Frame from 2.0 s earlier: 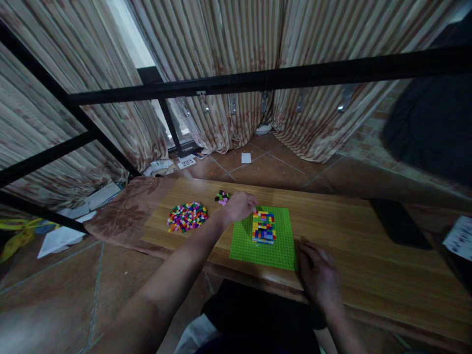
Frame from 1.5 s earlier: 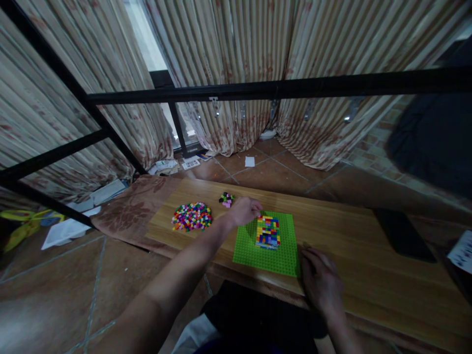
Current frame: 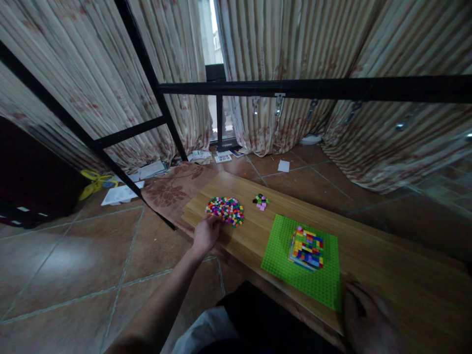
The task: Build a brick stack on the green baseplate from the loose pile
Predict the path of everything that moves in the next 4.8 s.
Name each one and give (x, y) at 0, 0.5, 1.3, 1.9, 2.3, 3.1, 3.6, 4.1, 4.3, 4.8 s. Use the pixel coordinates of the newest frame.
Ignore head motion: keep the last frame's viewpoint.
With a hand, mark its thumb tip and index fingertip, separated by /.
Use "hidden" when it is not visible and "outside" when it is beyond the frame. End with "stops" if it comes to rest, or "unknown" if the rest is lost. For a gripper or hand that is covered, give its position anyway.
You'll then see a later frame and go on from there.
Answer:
small pink brick: hidden hidden (244, 231) (281, 241) (300, 255) (296, 230) (301, 227) stops
left hand: (218, 224)/(222, 222) (221, 222)/(223, 222) (249, 234)/(250, 231) (286, 244)/(286, 242) (302, 259)/(306, 261) (294, 237)/(300, 233) (298, 224)/(303, 229) (300, 225)/(303, 232) (299, 225)/(303, 232) (296, 223)/(301, 229)
right hand: (349, 298)/(344, 287) (347, 296)/(345, 286) (348, 295)/(343, 284) (348, 295)/(344, 285) (323, 274)/(318, 263) (323, 240)/(317, 239) (307, 228)/(304, 228) (304, 228)/(302, 229) (304, 227)/(301, 229) (312, 228)/(309, 224)

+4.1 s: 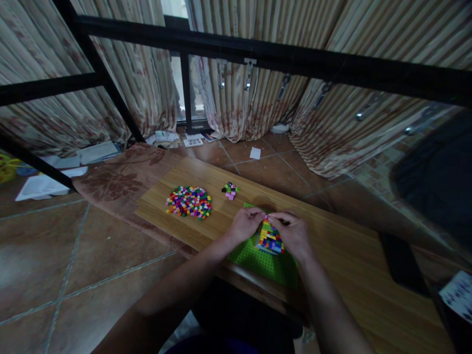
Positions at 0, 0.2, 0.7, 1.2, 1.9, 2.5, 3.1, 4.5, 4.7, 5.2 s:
small lime green brick: hidden hidden hidden hidden (200, 220) (203, 237) (277, 215) (270, 217) stops
left hand: (265, 214)/(268, 220) (265, 214)/(268, 221) (262, 213)/(266, 218) (201, 230)/(206, 228) (186, 227)/(190, 225) (187, 225)/(190, 223) (253, 210)/(257, 209) (272, 215)/(269, 225) stops
right hand: (269, 217)/(268, 218) (269, 216)/(267, 218) (277, 217)/(274, 212) (228, 251)/(223, 245) (201, 223)/(198, 223) (206, 241)/(200, 241) (281, 219)/(277, 217) (273, 217)/(269, 218) stops

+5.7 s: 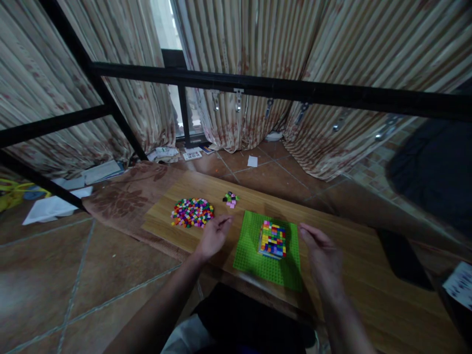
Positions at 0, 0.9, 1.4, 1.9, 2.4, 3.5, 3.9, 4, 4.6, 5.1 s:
small light pink brick: hidden hidden (187, 220) (240, 254) (275, 265) (272, 223) (272, 223) (272, 223) (275, 221) (273, 219)
left hand: (232, 221)/(235, 220) (192, 229)/(197, 225) (194, 226)/(195, 226) (242, 255)/(243, 256) (277, 264)/(280, 263) (271, 218)/(274, 217) (275, 222)/(275, 219) (275, 222)/(277, 220) (271, 222)/(278, 220) (270, 217)/(277, 216)
right hand: (301, 229)/(299, 225) (285, 271)/(288, 267) (285, 274)/(286, 270) (259, 283)/(254, 270) (276, 273)/(269, 261) (273, 224)/(270, 227) (273, 224)/(271, 228) (273, 225)/(271, 229) (273, 225)/(270, 228) (288, 226)/(284, 225)

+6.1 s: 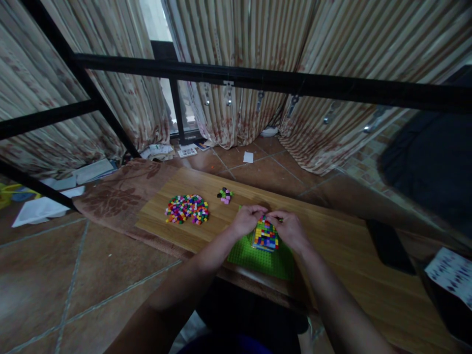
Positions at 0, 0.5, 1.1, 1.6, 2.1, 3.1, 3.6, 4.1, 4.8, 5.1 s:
small pale pink brick: hidden hidden hidden hidden (189, 216) (262, 265) (275, 257) (274, 217) (268, 219) (268, 220)
left hand: (263, 214)/(269, 212) (256, 208)/(261, 206) (190, 231)/(194, 227) (197, 225)/(200, 226) (197, 221)/(198, 222) (263, 265)/(264, 254) (277, 257)/(274, 249) (259, 210)/(262, 206) (267, 214)/(270, 212) (268, 216)/(270, 213)
right hand: (268, 217)/(264, 219) (275, 214)/(270, 212) (262, 269)/(257, 261) (236, 279)/(230, 270) (238, 279)/(232, 270) (268, 271)/(259, 254) (278, 264)/(275, 257) (276, 217)/(272, 218) (270, 219)/(267, 221) (270, 219)/(268, 223)

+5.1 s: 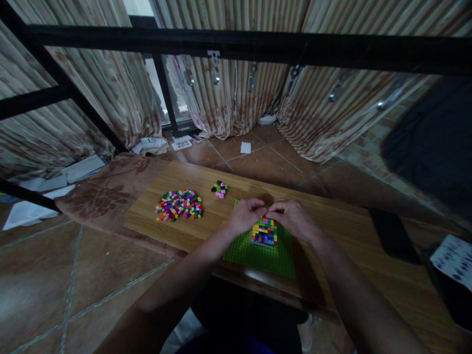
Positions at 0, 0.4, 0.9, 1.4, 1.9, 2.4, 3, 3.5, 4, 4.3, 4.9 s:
small magenta brick: hidden hidden hidden hidden (179, 219) (252, 271) (271, 265) (272, 213) stops
left hand: (266, 210)/(267, 207) (266, 210)/(267, 207) (224, 208)/(225, 205) (183, 224)/(186, 220) (186, 224)/(189, 224) (253, 275)/(251, 260) (272, 267)/(271, 253) (254, 208)/(257, 202) (262, 208)/(268, 204) stops
right hand: (267, 214)/(266, 218) (267, 214)/(264, 219) (289, 220)/(285, 219) (285, 267)/(283, 261) (270, 275)/(267, 267) (253, 277)/(250, 267) (273, 269)/(269, 266) (274, 214)/(273, 214) stops

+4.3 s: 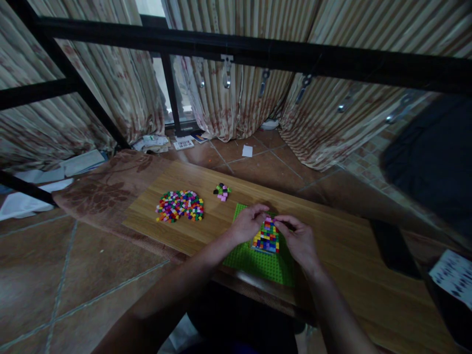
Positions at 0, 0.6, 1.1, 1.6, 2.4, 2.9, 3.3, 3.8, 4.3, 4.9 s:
small yellow brick: hidden hidden hidden hidden hidden hidden hidden (199, 221) (196, 232) (250, 276)
left hand: (266, 215)/(272, 211) (266, 214)/(272, 210) (266, 215)/(272, 212) (267, 216)/(272, 211) (266, 213)/(270, 209) (234, 211)/(236, 210) (185, 229)/(186, 225) (178, 231)/(182, 227) (186, 234)/(190, 230) (253, 273)/(254, 266)
right hand: (275, 221)/(274, 220) (279, 220)/(277, 219) (274, 220)/(270, 223) (273, 219)/(270, 221) (276, 222)/(274, 214) (309, 259)/(304, 255) (237, 295)/(229, 285) (203, 225)/(201, 225) (198, 233)/(195, 235) (250, 285)/(246, 279)

